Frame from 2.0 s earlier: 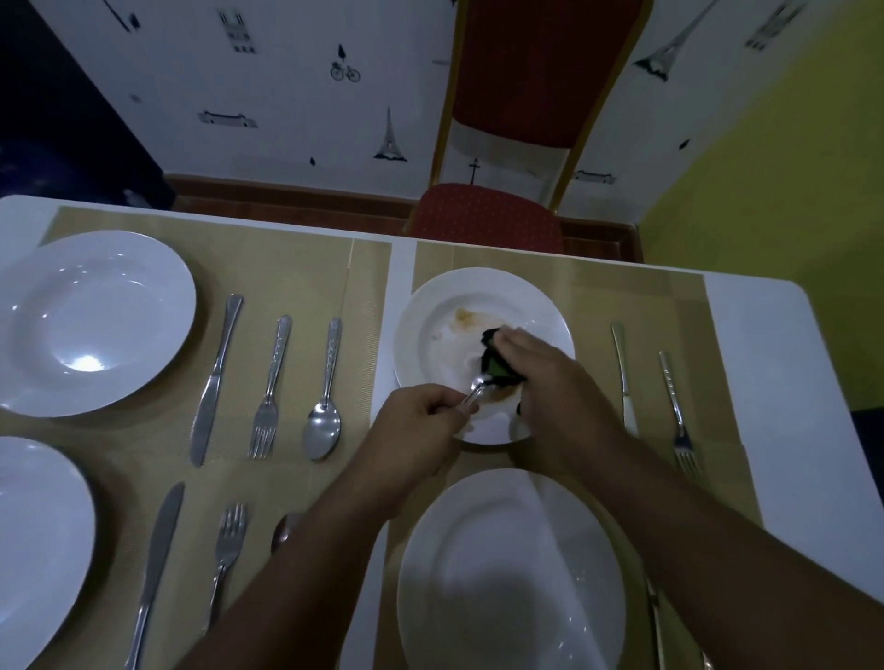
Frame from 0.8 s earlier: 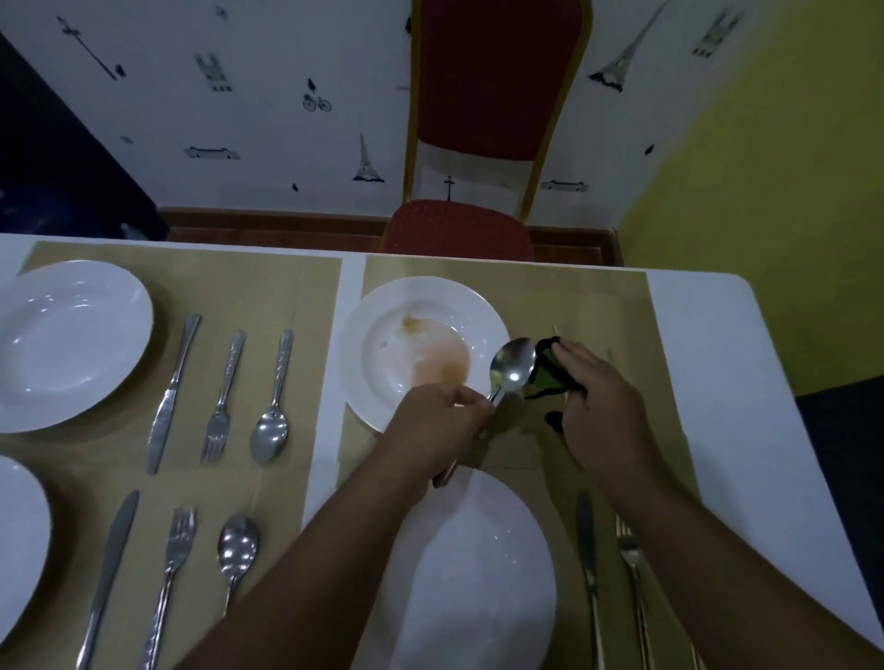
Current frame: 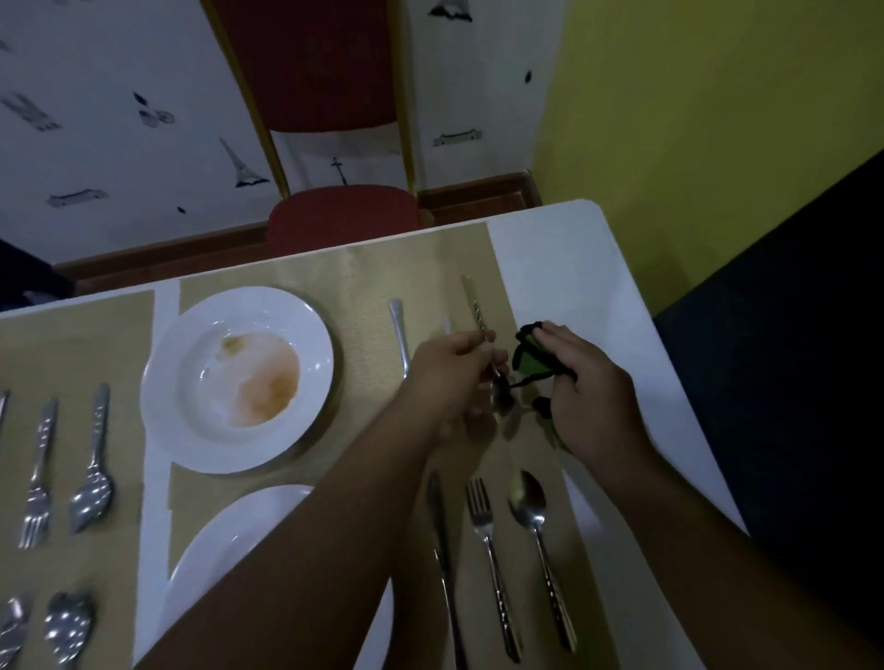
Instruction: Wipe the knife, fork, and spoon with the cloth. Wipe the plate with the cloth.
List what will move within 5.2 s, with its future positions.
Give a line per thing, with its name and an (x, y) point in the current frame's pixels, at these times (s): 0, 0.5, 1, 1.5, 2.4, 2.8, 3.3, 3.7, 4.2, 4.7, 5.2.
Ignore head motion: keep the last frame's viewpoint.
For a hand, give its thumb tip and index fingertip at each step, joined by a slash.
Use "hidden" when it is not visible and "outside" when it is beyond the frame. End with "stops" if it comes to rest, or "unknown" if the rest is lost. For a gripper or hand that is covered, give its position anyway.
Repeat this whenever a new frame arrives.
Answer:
metal spoon: (486, 343) (508, 360) (488, 338) (499, 364) stops
green and black cloth: (533, 358) (543, 374) (536, 381) (522, 360) (275, 417) (218, 443) (322, 513) outside outside (263, 664) outside
white deep plate: (238, 378) (238, 378) (238, 378) (238, 378) (265, 368) (261, 382) (319, 536) (293, 562) (248, 582) (228, 587) (250, 577)
left hand: (485, 349)/(494, 347) (511, 353)/(495, 337) (523, 398)/(506, 346) (478, 400)/(464, 346) (176, 427)/(155, 413) (158, 457)/(173, 425) (175, 653)/(193, 613) outside/(136, 655) outside outside outside
right hand: (568, 376)/(540, 327) (569, 386)/(549, 342) (560, 409)/(542, 355) (560, 380)/(540, 322) (310, 416)/(275, 378) (248, 440)/(209, 402) (337, 544)/(310, 472) outside/(211, 642) outside outside/(240, 634) outside

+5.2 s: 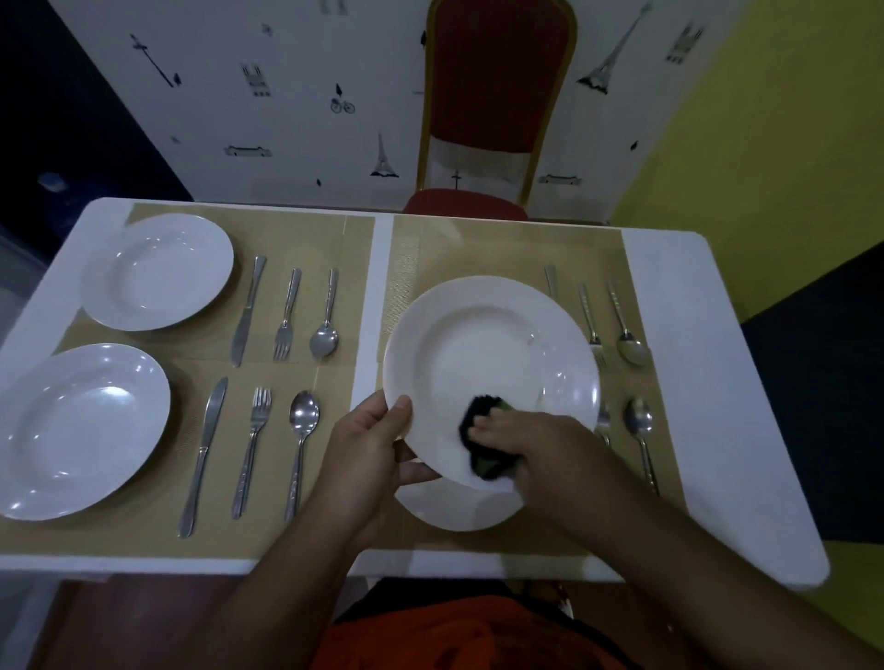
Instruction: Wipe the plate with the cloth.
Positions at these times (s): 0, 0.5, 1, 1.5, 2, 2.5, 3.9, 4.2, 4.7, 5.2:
green and black cloth: (485, 438) (467, 419) (501, 392) (467, 343) (448, 366) (456, 324) (445, 404) (524, 361) (558, 396) (573, 403)
white deep plate: (490, 381) (496, 361) (481, 358) (518, 379) (516, 382) (515, 382) (471, 343) (494, 365) (522, 362) (553, 357)
left hand: (409, 402)/(427, 387) (421, 388)/(441, 373) (414, 381)/(432, 366) (439, 406)/(455, 381) (436, 403)/(453, 381) (432, 395)/(450, 379) (399, 382)/(418, 367) (422, 403)/(438, 385) (453, 400)/(464, 380) (488, 403)/(497, 374)
right hand: (510, 464)/(467, 421) (487, 441)/(457, 380) (516, 447)/(487, 367) (474, 384)/(462, 317) (470, 392)/(446, 329) (454, 378)/(459, 290) (470, 427)/(427, 374) (541, 390)/(514, 327) (581, 423)/(539, 371) (602, 427)/(559, 365)

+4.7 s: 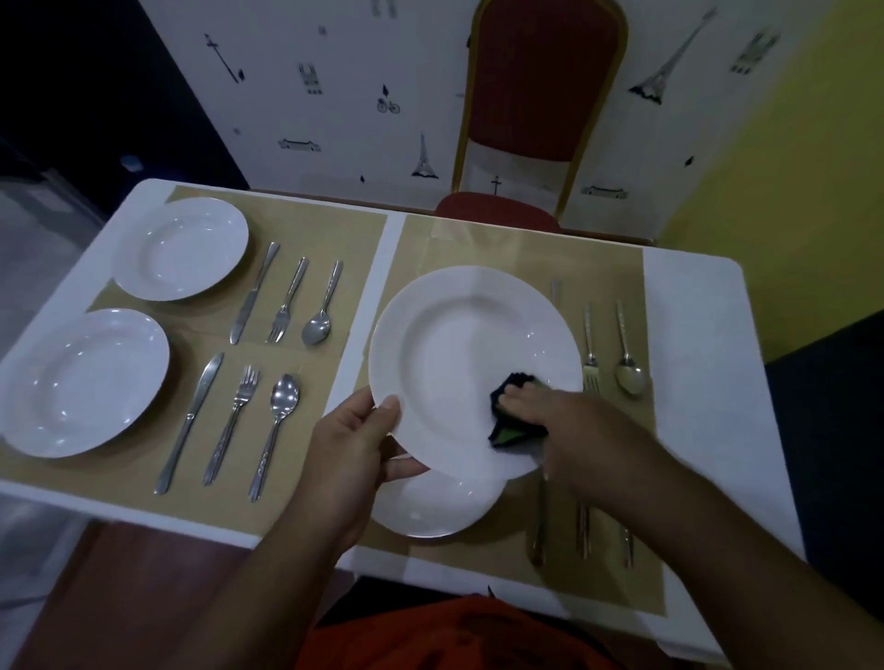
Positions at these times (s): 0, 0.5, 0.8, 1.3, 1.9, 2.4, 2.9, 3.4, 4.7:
green and black cloth: (512, 413) (524, 423) (482, 392) (551, 378) (535, 443) (442, 357) (465, 286) (424, 313) (560, 325)
white deep plate: (475, 373) (509, 373) (536, 400) (527, 398) (517, 398) (516, 373) (456, 298) (443, 285) (452, 281)
left hand: (396, 402)/(413, 384) (429, 410)/(444, 382) (449, 422)/(469, 401) (438, 426)/(454, 401) (431, 424)/(447, 401) (434, 393)/(456, 381) (385, 307)/(404, 301) (390, 295)/(403, 293) (485, 331)/(476, 289)
right hand: (531, 445)/(497, 385) (551, 453)/(516, 381) (518, 420)/(478, 355) (574, 413)/(548, 345) (585, 442)/(514, 416) (467, 385)/(438, 330) (476, 312)/(473, 261) (427, 332)/(417, 301) (584, 341)/(572, 306)

